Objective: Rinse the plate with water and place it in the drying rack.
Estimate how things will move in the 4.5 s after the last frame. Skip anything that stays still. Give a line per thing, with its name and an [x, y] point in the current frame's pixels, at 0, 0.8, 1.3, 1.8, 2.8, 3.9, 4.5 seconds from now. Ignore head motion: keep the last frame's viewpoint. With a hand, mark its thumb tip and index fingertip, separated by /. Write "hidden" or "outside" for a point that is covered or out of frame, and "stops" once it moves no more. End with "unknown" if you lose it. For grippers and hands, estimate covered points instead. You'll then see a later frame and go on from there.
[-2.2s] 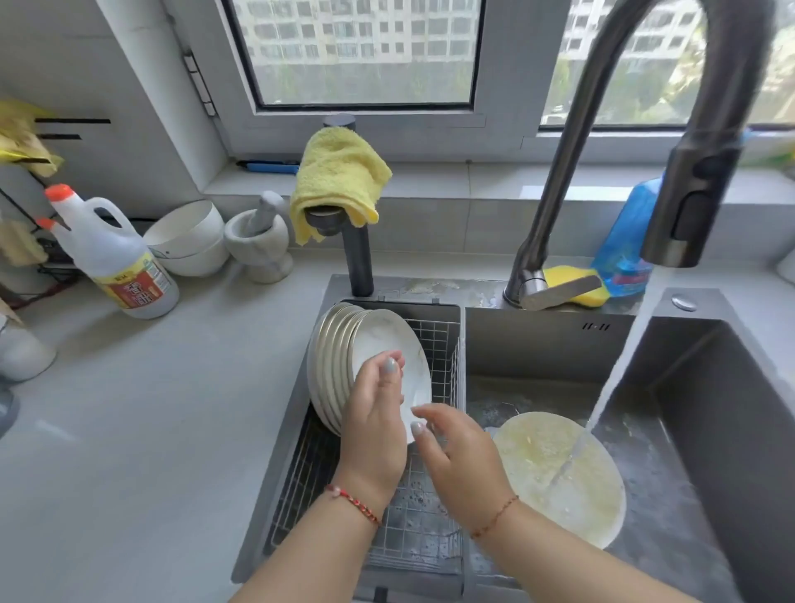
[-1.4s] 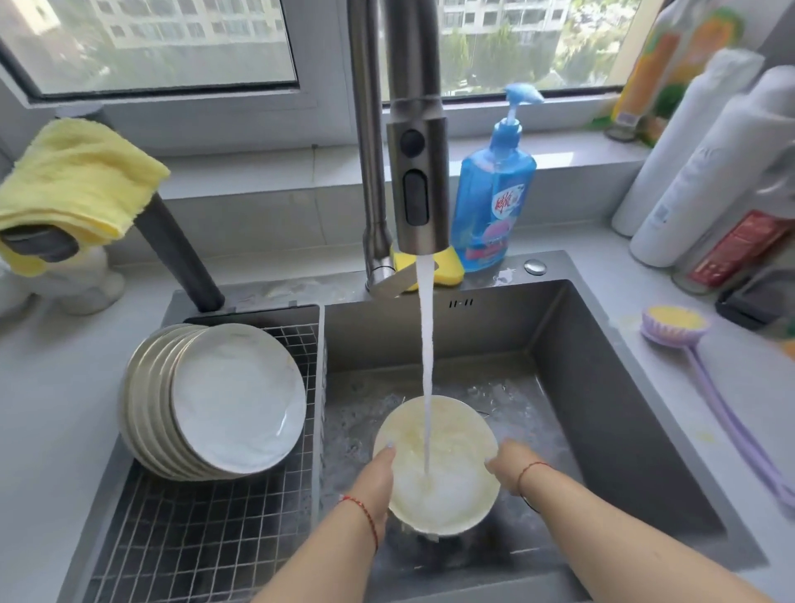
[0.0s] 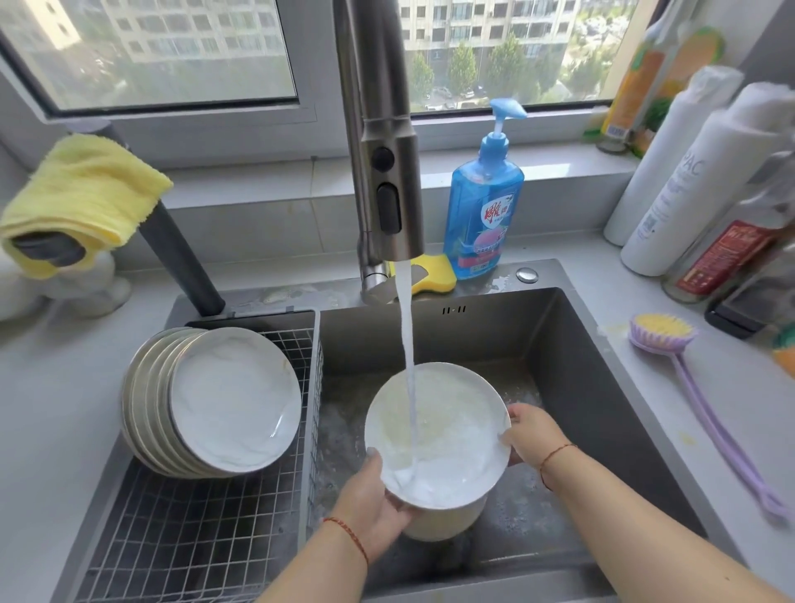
white gold-rimmed plate: [437, 435] [426, 433] [414, 438] [430, 436] [442, 431] [416, 427] [464, 446]
left hand: [381, 454]/[404, 459] [360, 420]/[365, 412] [355, 420]/[365, 405] [361, 412]/[375, 404] [410, 405]/[411, 398] [349, 425]/[347, 439] [373, 436]/[371, 453]
right hand: [509, 440]/[490, 424] [386, 482]/[363, 460] [436, 426]/[432, 394] [374, 463]/[352, 424] [443, 482]/[432, 469] [459, 415]/[446, 407] [511, 440]/[485, 423]

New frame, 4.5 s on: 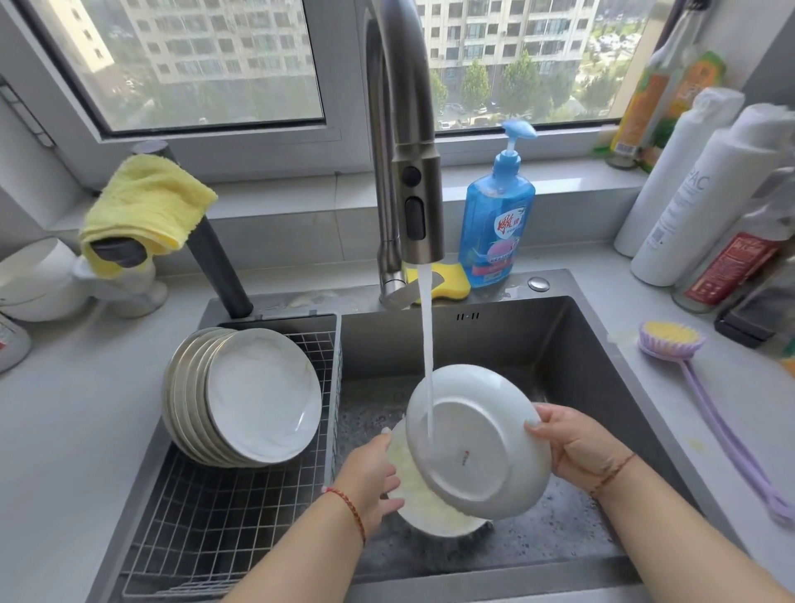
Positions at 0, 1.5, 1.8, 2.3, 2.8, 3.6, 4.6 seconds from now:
white gold-rimmed plate: [477, 441] [360, 383] [267, 362] [255, 389] [264, 392] stops
white gold-rimmed plate: [430, 495] [430, 495] [430, 495] [430, 495] [430, 495] [430, 495] [444, 466]
left hand: [391, 431]/[388, 449] [279, 366]/[312, 358] [161, 376]/[200, 354] [132, 385]/[186, 372] [124, 388]/[191, 369] [382, 425]/[394, 443] [385, 440]/[401, 453]
right hand: [522, 434]/[497, 421] [348, 419]/[332, 411] [247, 388]/[234, 394] [224, 406]/[220, 425] [215, 408]/[217, 426] [482, 453]/[496, 473] [500, 465]/[503, 466]

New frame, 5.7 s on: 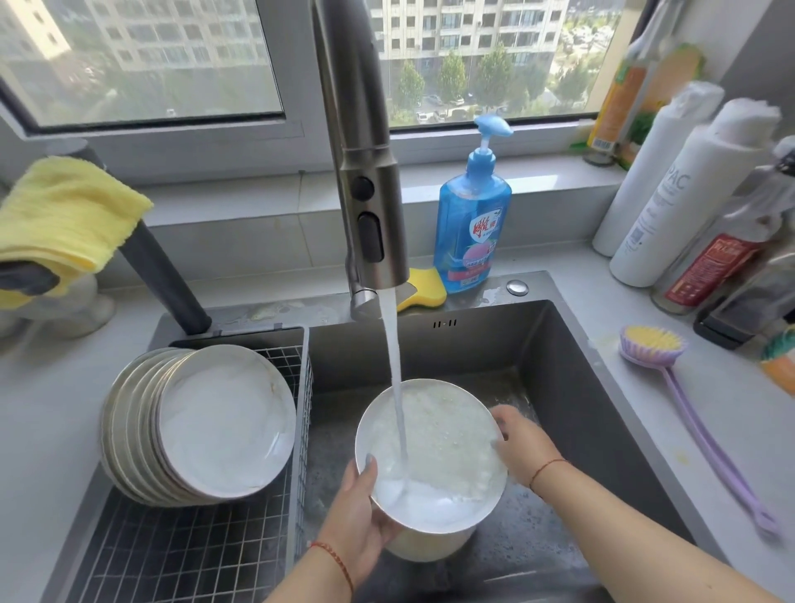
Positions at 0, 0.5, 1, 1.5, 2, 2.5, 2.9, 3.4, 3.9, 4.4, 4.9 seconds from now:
white gold-rimmed plate: [431, 455] [429, 461] [421, 466] [432, 465] [419, 462] [437, 480] [444, 466] [408, 454] [409, 477] [390, 464] [409, 484]
left hand: [376, 461]/[379, 449] [365, 453]/[376, 447] [359, 449]/[370, 446] [363, 439]/[377, 438] [364, 437]/[366, 434] [429, 411]/[419, 435] [383, 394]/[406, 415] [350, 442]/[362, 450] [348, 479]/[348, 475] [369, 418]/[378, 436] [340, 430]/[368, 423]
right hand: [494, 436]/[479, 421] [404, 512]/[380, 487] [427, 462]/[432, 420] [370, 485]/[352, 452] [422, 511]/[411, 476] [447, 520]/[442, 515] [464, 484]/[445, 452] [455, 446]/[431, 427] [456, 453]/[433, 438] [400, 497]/[395, 481] [359, 460]/[348, 416]

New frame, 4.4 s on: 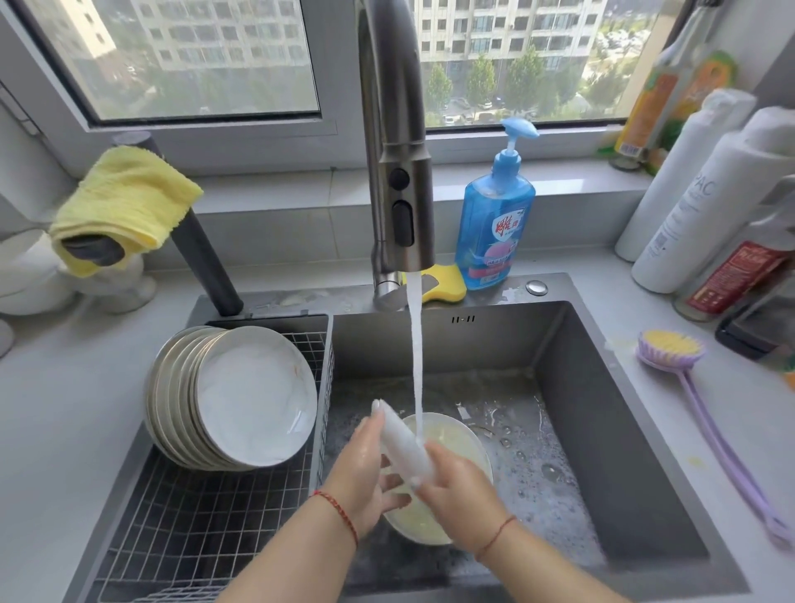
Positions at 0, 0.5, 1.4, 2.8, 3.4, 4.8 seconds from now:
white gold-rimmed plate: [405, 445] [426, 461] [379, 441] [255, 387] [259, 394] [259, 394]
left hand: [387, 400]/[394, 420] [361, 408]/[386, 405] [339, 373]/[350, 370] [115, 393]/[180, 377] [155, 375]/[208, 356] [360, 453]/[371, 463]
right hand: [413, 477]/[409, 462] [376, 439]/[367, 398] [368, 486]/[376, 503] [194, 401]/[207, 425] [242, 427]/[247, 410] [495, 473]/[488, 473]

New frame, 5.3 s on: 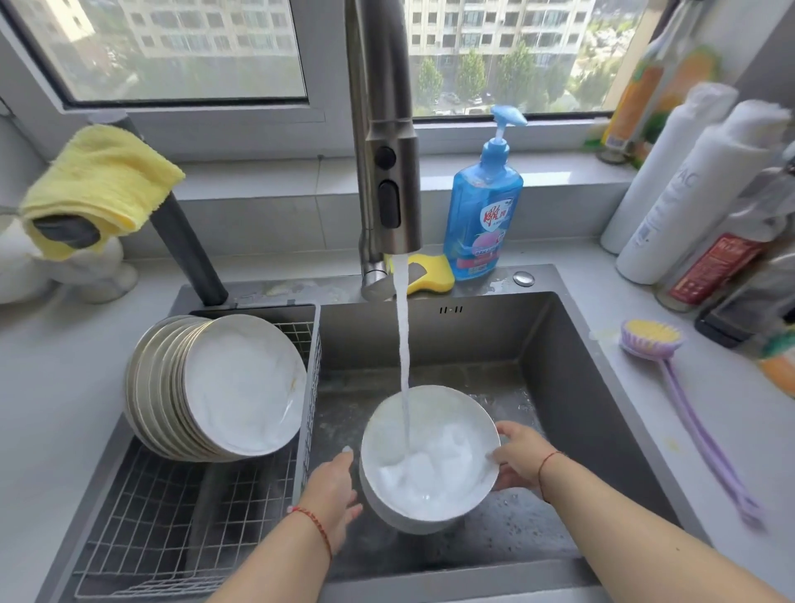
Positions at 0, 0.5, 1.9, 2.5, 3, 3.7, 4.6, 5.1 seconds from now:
white gold-rimmed plate: [430, 453] [416, 437] [431, 443] [409, 443] [426, 449] [422, 403] [427, 432] [391, 435]
left hand: [352, 448]/[348, 460] [356, 424]/[372, 416] [370, 406]/[387, 401] [365, 403]/[378, 409] [364, 385]/[388, 407] [355, 395]/[371, 403] [364, 442]/[365, 435] [374, 383]/[368, 399]
right hand: [494, 463]/[479, 438] [455, 453]/[461, 426] [408, 417]/[401, 394] [403, 476]/[403, 473] [431, 452]/[422, 449] [478, 387]/[458, 375] [480, 402]/[460, 396] [377, 475]/[394, 485]

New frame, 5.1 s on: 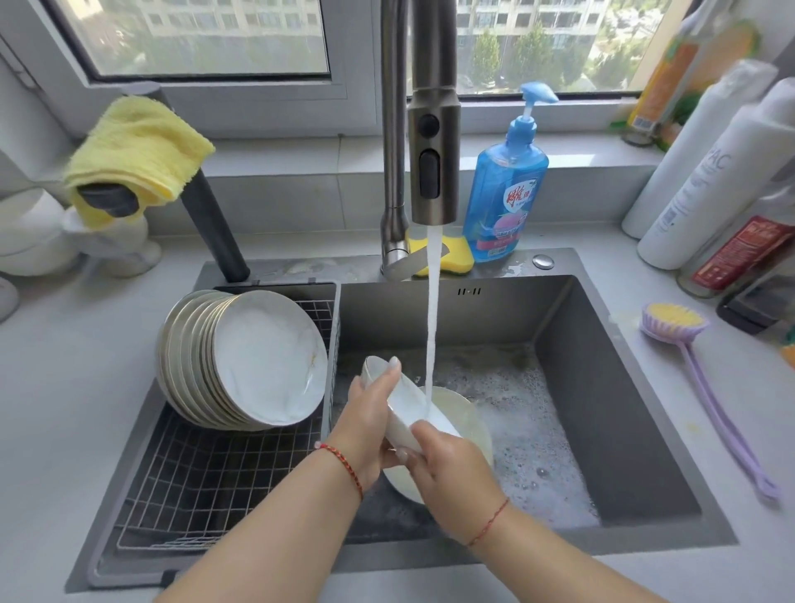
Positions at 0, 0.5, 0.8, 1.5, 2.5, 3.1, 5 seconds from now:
white gold-rimmed plate: [411, 409] [423, 426] [379, 415] [376, 402] [237, 355] [257, 357] hidden
white gold-rimmed plate: [445, 441] [445, 441] [445, 441] [445, 441] [445, 441] [445, 441] [408, 424]
left hand: [397, 358]/[388, 375] [375, 375]/[386, 363] [345, 363]/[333, 349] [318, 352]/[340, 361] [158, 355]/[198, 341] [132, 358]/[195, 339] [367, 416]/[372, 428]
right hand: [400, 446]/[416, 456] [401, 397]/[391, 370] [425, 467]/[413, 470] [384, 412]/[371, 427] [235, 356]/[244, 385] [217, 368]/[228, 396] [450, 454]/[444, 453]

